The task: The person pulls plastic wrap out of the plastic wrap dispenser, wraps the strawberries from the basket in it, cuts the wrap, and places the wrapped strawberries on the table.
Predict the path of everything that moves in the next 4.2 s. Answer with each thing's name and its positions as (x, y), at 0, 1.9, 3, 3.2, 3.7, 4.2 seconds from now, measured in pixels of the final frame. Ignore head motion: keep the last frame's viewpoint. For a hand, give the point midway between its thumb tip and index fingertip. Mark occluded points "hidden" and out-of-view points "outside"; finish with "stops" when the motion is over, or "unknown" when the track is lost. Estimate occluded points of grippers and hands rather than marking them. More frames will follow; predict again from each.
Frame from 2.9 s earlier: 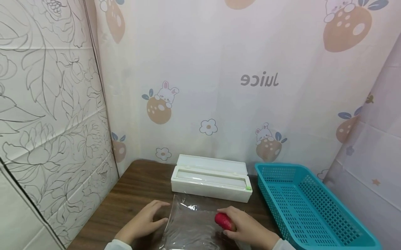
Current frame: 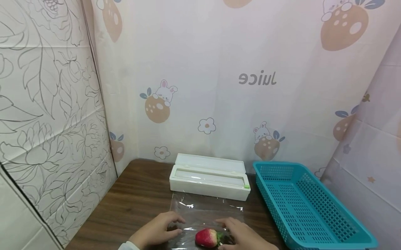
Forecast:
left hand: (188, 230) outside (187, 244) (189, 241) (196, 232) (196, 238)
right hand: (223, 236) outside outside (232, 247) (226, 238) (226, 244)

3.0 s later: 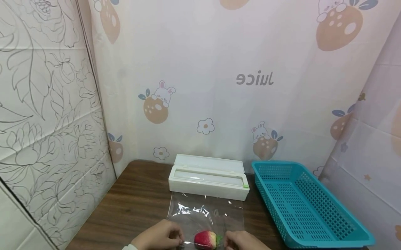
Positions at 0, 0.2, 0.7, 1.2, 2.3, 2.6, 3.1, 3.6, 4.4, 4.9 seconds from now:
left hand: (187, 244) (188, 241) (195, 232) (195, 238) (213, 244) (211, 243) (211, 238) (212, 239) (208, 232) (212, 238)
right hand: outside (232, 246) (225, 237) (225, 243) (226, 245) (228, 244) (225, 230) (214, 239) stops

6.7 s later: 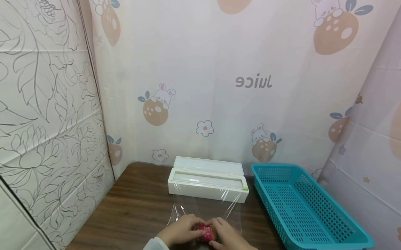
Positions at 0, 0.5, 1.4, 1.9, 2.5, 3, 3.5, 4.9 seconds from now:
red strawberry: (206, 233) (206, 231) (206, 224) (207, 222) (207, 218) (209, 214) (207, 212) (207, 207)
clear plastic wrap sheet: (206, 215) (207, 213) (207, 209) (207, 208) (207, 207) stops
left hand: (212, 232) (209, 229) (213, 228) (214, 224) (214, 220) (213, 213) (212, 210) (209, 207)
right hand: (213, 237) (211, 233) (215, 224) (216, 221) (215, 216) (219, 214) (214, 214) (216, 210)

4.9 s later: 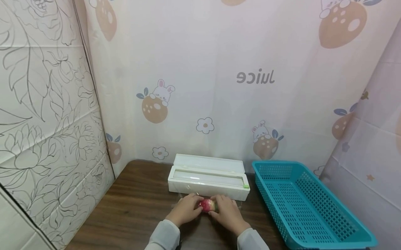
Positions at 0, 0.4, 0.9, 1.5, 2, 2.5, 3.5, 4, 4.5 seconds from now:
left hand: (210, 206) (207, 206) (191, 188) (177, 176) stops
right hand: (216, 209) (217, 209) (216, 207) (216, 206) (219, 206) (226, 206) (251, 188) (247, 188) (247, 188)

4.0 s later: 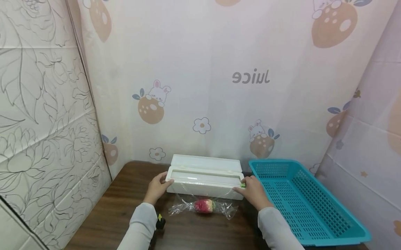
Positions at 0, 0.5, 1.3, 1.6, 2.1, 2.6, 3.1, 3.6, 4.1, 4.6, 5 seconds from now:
green slide cutter: (243, 185) (243, 185) (241, 184) (240, 185) (239, 185) (235, 185) (234, 184) (233, 184) (231, 184) (230, 183) (227, 184)
right hand: (245, 187) (244, 187) (245, 189) (244, 189) (243, 189) (241, 188) (237, 188) (236, 188) stops

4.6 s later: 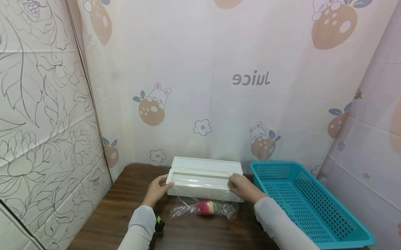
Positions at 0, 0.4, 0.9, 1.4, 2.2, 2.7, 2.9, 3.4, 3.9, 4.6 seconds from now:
green slide cutter: (231, 185) (229, 186) (227, 186) (225, 185) (220, 184) (219, 184) (218, 184) (216, 184) hidden hidden
right hand: (236, 190) (235, 189) (234, 189) (231, 188) (226, 186) (223, 187) (223, 188) (221, 188) (218, 186) (215, 185)

